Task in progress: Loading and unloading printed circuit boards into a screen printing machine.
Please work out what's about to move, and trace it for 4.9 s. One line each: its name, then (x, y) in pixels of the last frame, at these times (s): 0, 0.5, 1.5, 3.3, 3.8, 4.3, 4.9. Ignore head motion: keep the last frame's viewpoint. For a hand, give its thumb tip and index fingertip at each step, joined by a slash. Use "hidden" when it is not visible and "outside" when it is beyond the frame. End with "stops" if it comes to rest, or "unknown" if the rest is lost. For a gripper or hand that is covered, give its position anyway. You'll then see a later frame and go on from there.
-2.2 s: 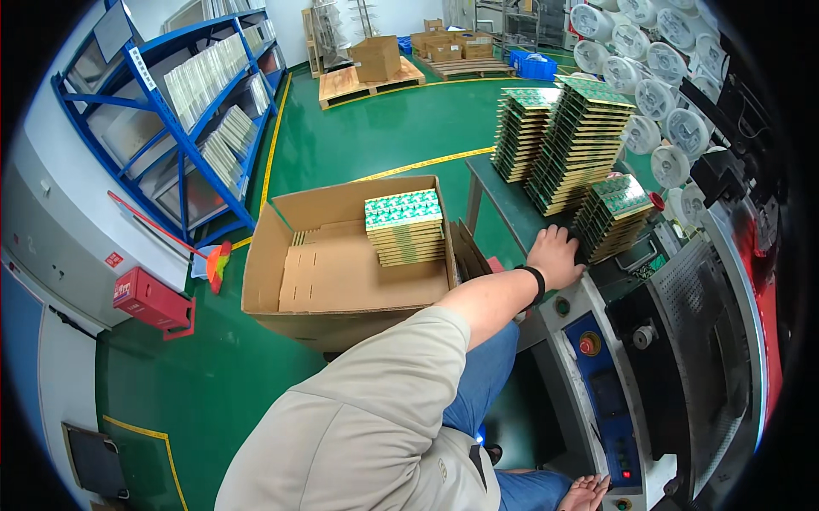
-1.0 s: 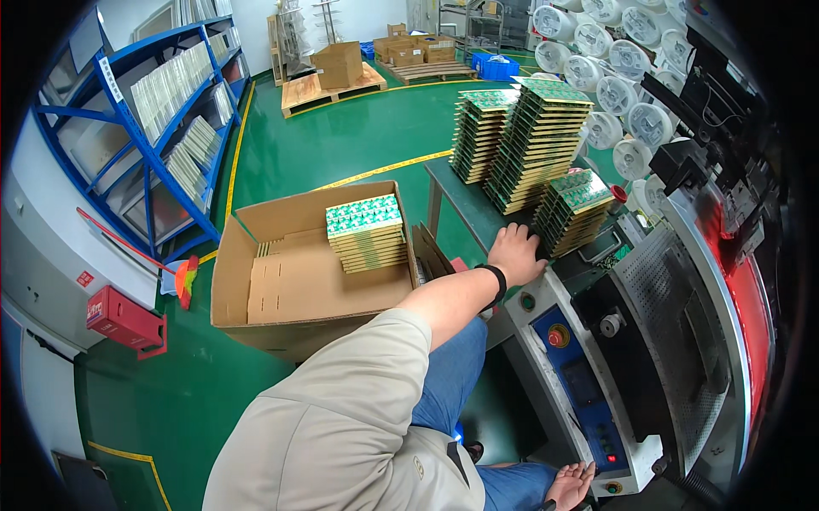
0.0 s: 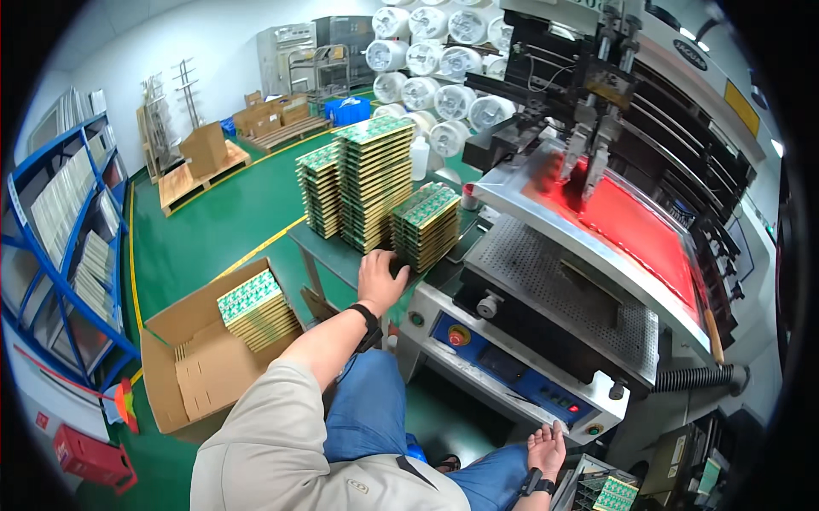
green printed circuit board panel: (590, 281) (590, 281) (590, 281) (598, 281) (593, 288) (671, 365) (625, 399)
green printed circuit board panel: (426, 203) (426, 202) (399, 195) (406, 225) (406, 225) (400, 224) (397, 219)
left hand: (409, 269)/(395, 256) (425, 228)/(403, 210) (399, 224)/(378, 199) (401, 263)/(383, 239) (402, 264)/(382, 240) (397, 260)/(378, 238) (391, 258)/(374, 235)
right hand: (562, 430)/(557, 421) (559, 430)/(554, 422) (549, 430)/(546, 419) (630, 302)/(639, 293) (623, 297)/(632, 284) (695, 353)/(695, 350) (642, 408)/(640, 411)

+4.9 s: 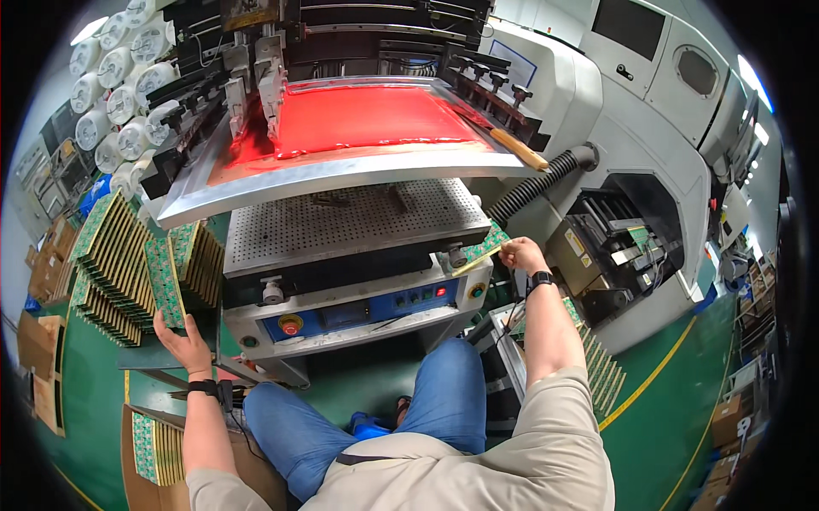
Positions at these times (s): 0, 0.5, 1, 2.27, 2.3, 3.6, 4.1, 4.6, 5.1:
green printed circuit board panel: (481, 247) (465, 259) (485, 238) stops
green printed circuit board panel: (164, 281) (190, 263) (299, 210) hidden hidden hidden hidden (354, 201) (354, 203)
left hand: (185, 318)/(159, 312) (199, 309)/(168, 282) (281, 233)/(270, 197) (304, 191)/(304, 164) (304, 192)/(304, 165) (297, 187)/(294, 164) (293, 194)/(286, 172) (255, 237)/(255, 226) (199, 322)/(198, 321)
right hand: (504, 242)/(504, 245) (498, 248)/(497, 245) (431, 196)/(435, 186) (391, 205)/(400, 184) (391, 204)/(401, 183) (390, 206)/(400, 185) (393, 204)/(404, 184) (398, 203)/(406, 186) (393, 336)/(392, 324)

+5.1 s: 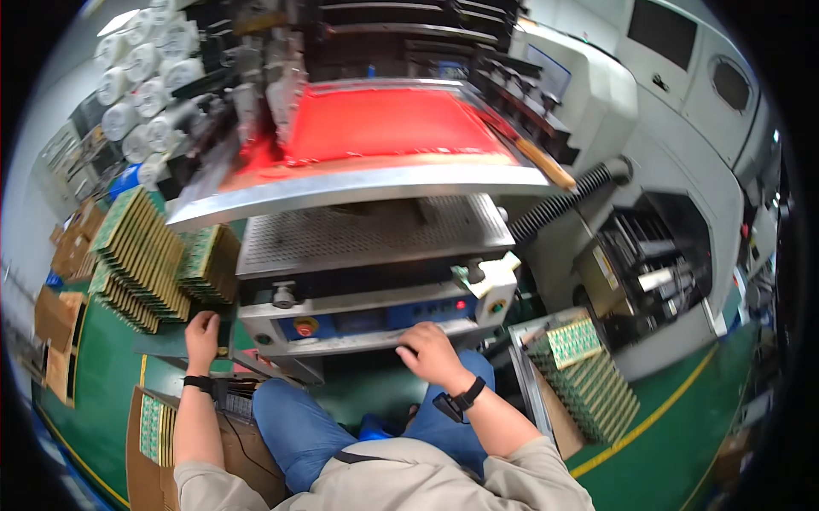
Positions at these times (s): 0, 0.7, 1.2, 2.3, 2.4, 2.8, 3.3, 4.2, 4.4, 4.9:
green printed circuit board panel: (488, 273) (488, 273) (494, 270) (640, 265) (650, 267) (646, 272) (657, 271) (646, 276) stops
right hand: (404, 347)/(404, 335) (486, 314)/(497, 304) (483, 297)/(473, 293) (626, 297)/(621, 291) (640, 295)/(635, 290) (640, 294)/(636, 289) (653, 289)/(649, 285) (618, 349)/(610, 338) (564, 378)/(556, 369) (512, 366)/(503, 360)

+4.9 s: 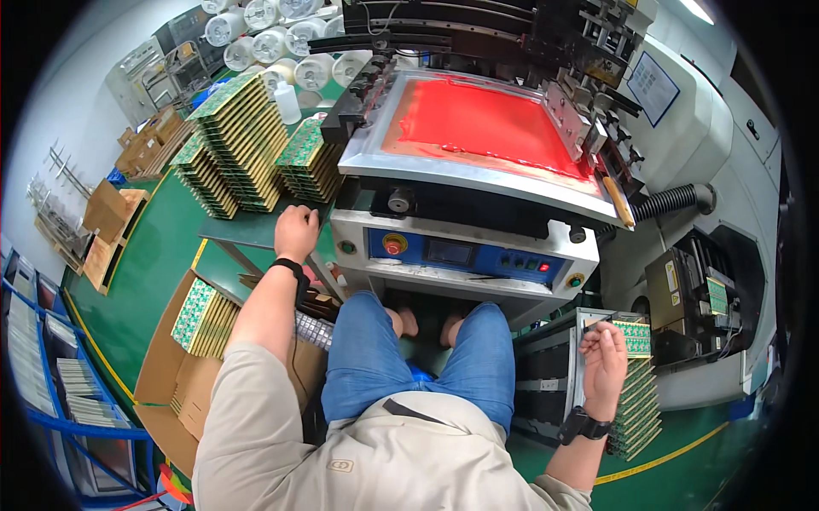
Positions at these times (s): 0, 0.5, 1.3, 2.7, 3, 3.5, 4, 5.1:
right hand: (606, 330)/(600, 323) (577, 311)/(569, 306) (557, 320)/(551, 315) (550, 309)/(541, 301) (538, 306)/(531, 299) (525, 304)/(517, 298) (511, 293)/(505, 286) (576, 248)/(570, 242)

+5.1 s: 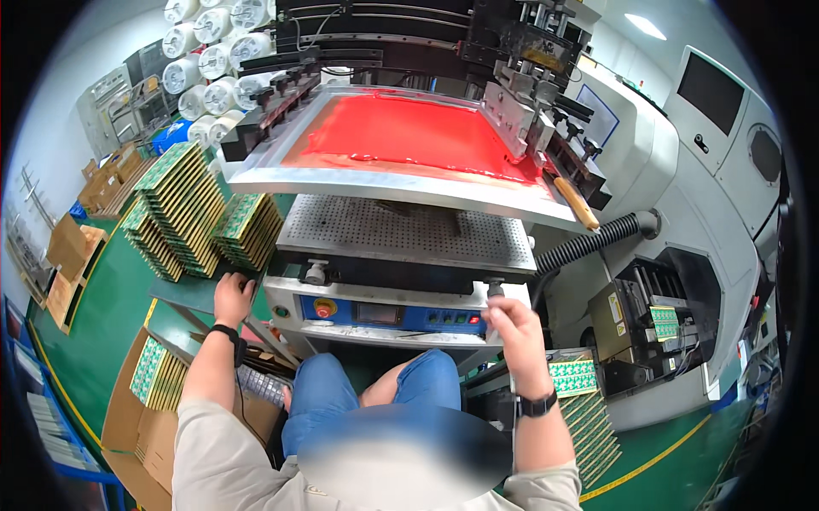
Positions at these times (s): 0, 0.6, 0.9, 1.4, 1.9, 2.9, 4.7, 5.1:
green printed circuit board panel: (417, 210) (433, 216) (428, 213) (439, 182) (471, 224) (518, 292) (529, 287) (529, 287)
left hand: (251, 282)/(244, 284) (253, 283)/(246, 283) (249, 288)/(243, 287) (217, 395)/(209, 305) (240, 369)/(237, 301) (223, 234)/(215, 224) (352, 199)/(355, 173) (369, 184)/(372, 160)
right hand: (494, 310)/(488, 303) (468, 206)/(473, 192) (472, 201)/(476, 190) (503, 183)/(489, 182) (615, 236)/(606, 227) (559, 298)/(551, 302) (468, 222)/(477, 210) (462, 221)/(470, 213)

